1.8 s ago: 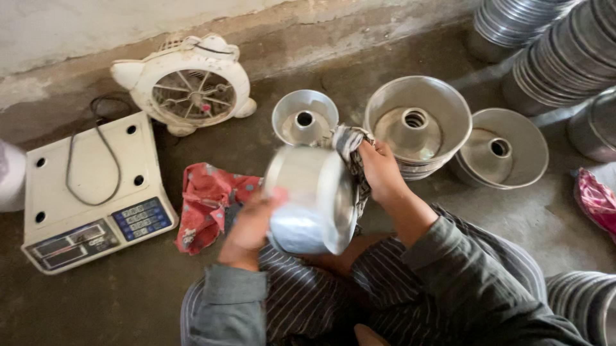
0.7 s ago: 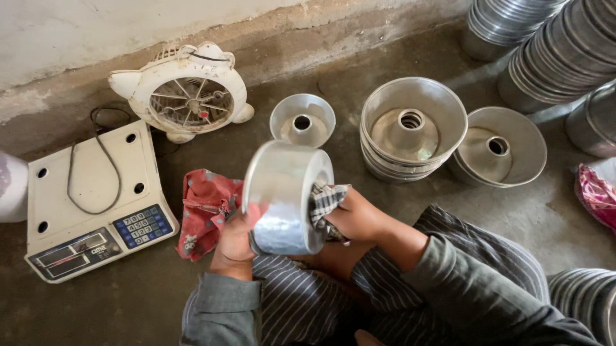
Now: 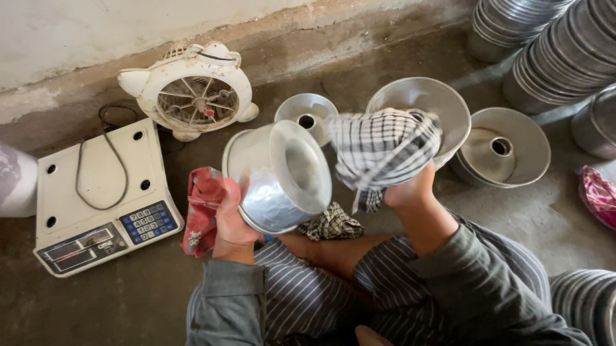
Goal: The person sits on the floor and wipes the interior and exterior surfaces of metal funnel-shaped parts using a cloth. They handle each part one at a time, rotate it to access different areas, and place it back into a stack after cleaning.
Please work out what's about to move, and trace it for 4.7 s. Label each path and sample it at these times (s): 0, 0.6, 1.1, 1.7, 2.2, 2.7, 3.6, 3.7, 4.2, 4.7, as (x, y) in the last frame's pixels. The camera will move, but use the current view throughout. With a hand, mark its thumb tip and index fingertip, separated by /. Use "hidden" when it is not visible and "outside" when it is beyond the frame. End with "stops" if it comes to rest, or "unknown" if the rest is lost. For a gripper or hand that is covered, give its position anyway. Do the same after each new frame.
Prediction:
aluminium tube cake pan: (277, 177) (306, 219) (298, 187) (305, 211) (305, 190) (319, 182) (309, 178) (308, 180) (316, 182) outside
black and white checkered wiping cloth: (383, 149) (335, 219) (306, 192) (351, 163) (334, 216) (317, 182) (331, 143) (339, 151) (312, 217) (582, 266)
left hand: (225, 183)/(261, 168) (279, 207)/(304, 186) (280, 184)/(291, 168) (256, 215)/(277, 190) (236, 166)/(273, 165) (303, 183)/(289, 157) (280, 187)/(266, 150) (287, 193)/(268, 155) (265, 171)/(277, 155) (271, 169)/(304, 171)
right hand: (409, 142)/(388, 127) (329, 183)/(313, 197) (317, 209)/(320, 190) (343, 151)/(333, 160) (332, 235)/(346, 208) (302, 216)/(296, 200) (342, 181)/(335, 150) (329, 196)/(319, 162) (314, 249)/(312, 218) (553, 271)/(575, 249)

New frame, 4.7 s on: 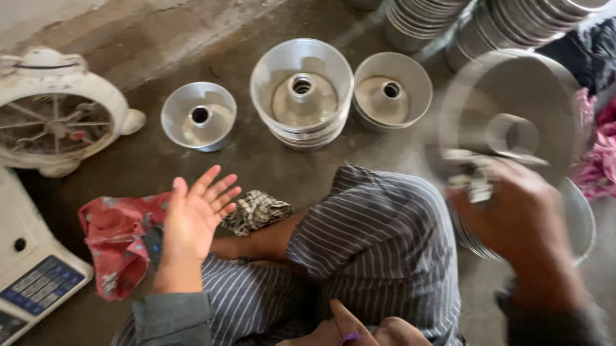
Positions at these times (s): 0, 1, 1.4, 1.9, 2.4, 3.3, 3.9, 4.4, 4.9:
aluminium tube cake pan: (510, 125) (544, 215) stops
aluminium tube cake pan: (301, 86) (301, 86) (301, 86) (305, 83) (318, 54) (319, 69) (317, 75) (313, 72) (234, 119)
black and white checkered wiping cloth: (474, 178) (523, 145) (373, 109) (359, 129) (373, 117) (376, 113) (375, 116) (372, 115) (315, 160)
left hand: (176, 178)/(219, 168) (192, 164)/(226, 162) (259, 102)/(246, 97) (261, 105)/(260, 106) (238, 73)/(248, 85) (232, 81)/(240, 82) (242, 84)/(249, 87) (243, 83)/(248, 86) (152, 158)/(189, 131)
right hand: (454, 190)/(466, 165) (552, 139)/(566, 126) (370, 95)/(381, 80) (347, 98)/(357, 87) (369, 82)/(373, 71) (365, 96)/(371, 83) (364, 100)/(370, 87) (362, 98)/(370, 84) (299, 119)/(300, 115)

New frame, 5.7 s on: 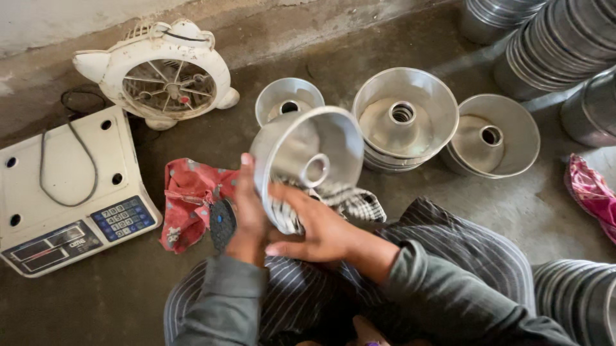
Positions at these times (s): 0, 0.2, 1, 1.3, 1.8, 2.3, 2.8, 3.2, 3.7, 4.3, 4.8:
aluminium tube cake pan: (308, 165) (286, 169) (305, 158) (298, 145) (310, 148) (299, 163) (296, 170) (306, 184) (290, 163) (292, 174) (296, 177)
black and white checkered wiping cloth: (322, 204) (328, 182) (342, 204) (338, 167) (352, 144) (401, 131) (301, 201) (333, 130) (302, 185) (300, 156) (325, 136)
left hand: (247, 164)/(278, 158) (247, 154)/(264, 152) (281, 176)/(284, 156) (281, 191)/(275, 157) (288, 191)/(290, 170) (244, 153)/(277, 145) (240, 160)/(272, 153) (263, 150)/(292, 157) (237, 150)/(267, 143) (258, 156)/(282, 160) (251, 158)/(289, 157)
right hand: (277, 247)/(273, 191) (292, 226)/(276, 201) (294, 219)/(295, 178) (297, 186)/(295, 155) (313, 175)/(308, 148) (442, 122)/(433, 110) (286, 211)/(270, 195) (324, 191)/(320, 175) (322, 181)/(305, 145) (291, 206)/(281, 185) (301, 185)/(295, 170)

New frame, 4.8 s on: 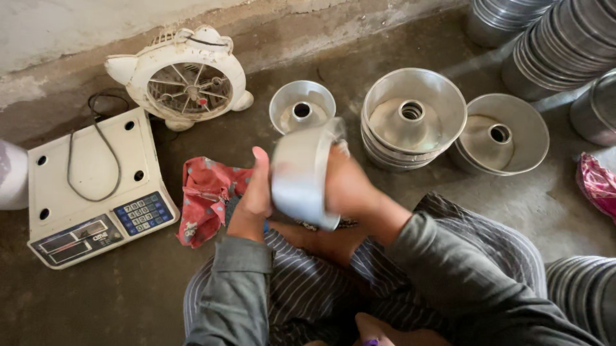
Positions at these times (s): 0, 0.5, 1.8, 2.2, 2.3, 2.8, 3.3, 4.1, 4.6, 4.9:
aluminium tube cake pan: (308, 175) (316, 175) (306, 164) (310, 155) (317, 156) (295, 164) (293, 131) (284, 146) (286, 164) (296, 187)
black and white checkered wiping cloth: (337, 135) hidden (327, 115) (341, 165) (343, 166) (364, 188) (351, 145) (334, 172) (331, 157) (340, 213)
left hand: (266, 155)/(301, 156) (262, 159)/(310, 167) (252, 151)/(278, 145) (301, 173)/(300, 161) (301, 165)/(302, 159) (227, 146)/(253, 145) (243, 159)/(267, 139) (237, 157)/(266, 139) (266, 166)/(280, 161) (263, 185)/(284, 174)
right hand: (313, 182)/(307, 168) (321, 161)/(317, 151) (331, 158)/(315, 141) (316, 194)/(307, 166) (317, 194)/(308, 167) (344, 158)/(329, 152) (339, 155)/(356, 127) (338, 159)/(346, 142) (327, 169)/(318, 150) (330, 193)/(313, 190)

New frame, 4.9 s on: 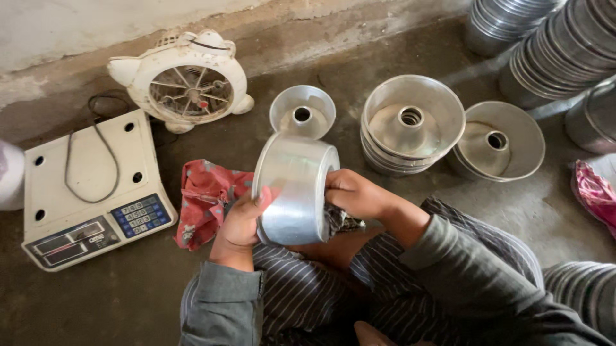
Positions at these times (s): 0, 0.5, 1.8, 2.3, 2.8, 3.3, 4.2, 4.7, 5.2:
aluminium tube cake pan: (295, 190) (285, 169) outside outside stops
aluminium tube cake pan: (414, 118) (414, 118) (414, 118) (414, 118) (414, 118) (411, 119) (447, 110) (446, 114) (440, 113)
black and white checkered wiping cloth: (339, 217) (349, 152) (545, 276) outside (436, 155) (436, 162) (466, 159) (469, 164) (464, 156)
left hand: (262, 188)/(284, 177) (246, 160)/(271, 156) (314, 184)/(325, 178) (304, 177)/(317, 175) (337, 129)/(334, 126) (352, 133)/(342, 122) (343, 99)/(346, 101) (349, 102)/(349, 102) (353, 107)/(352, 106)
right hand: (329, 197)/(312, 194) (367, 149)/(346, 136) (544, 277)/(573, 255) outside (446, 123)/(465, 114) (433, 140)/(443, 124) (460, 134)/(473, 124) (459, 141)/(469, 129) (459, 132)/(468, 122)

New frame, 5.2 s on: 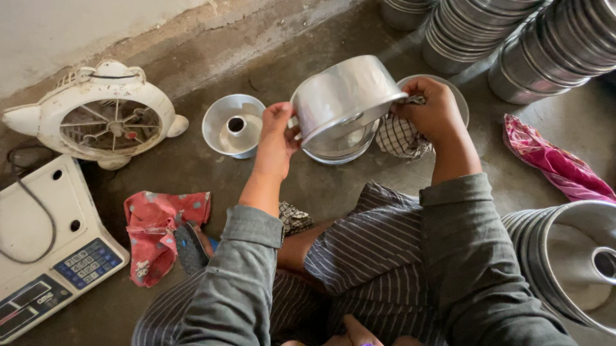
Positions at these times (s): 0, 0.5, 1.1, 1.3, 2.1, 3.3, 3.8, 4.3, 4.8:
aluminium tube cake pan: (346, 102) (277, 127) (233, 170) (246, 169) (239, 189) (196, 174) (197, 173) (184, 173) (194, 170)
black and white checkered wiping cloth: (402, 133) (341, 159) (250, 147) (239, 192) (272, 198) (312, 184) (302, 175) (264, 188) (319, 197)
left hand: (284, 107)/(286, 106) (218, 155)/(243, 131) (194, 178)/(219, 163) (204, 183)/(231, 167) (217, 179)/(232, 174) (159, 180)/(179, 169) (154, 181)/(174, 167) (146, 182)/(170, 166) (147, 182)/(168, 167)
right hand: (392, 110)/(398, 99) (331, 123)/(333, 112) (292, 123)/(274, 120) (240, 180)/(236, 157) (271, 197)/(257, 160) (317, 151)/(305, 132) (310, 146)/(303, 155) (314, 165)/(286, 153) (334, 193)/(337, 181)

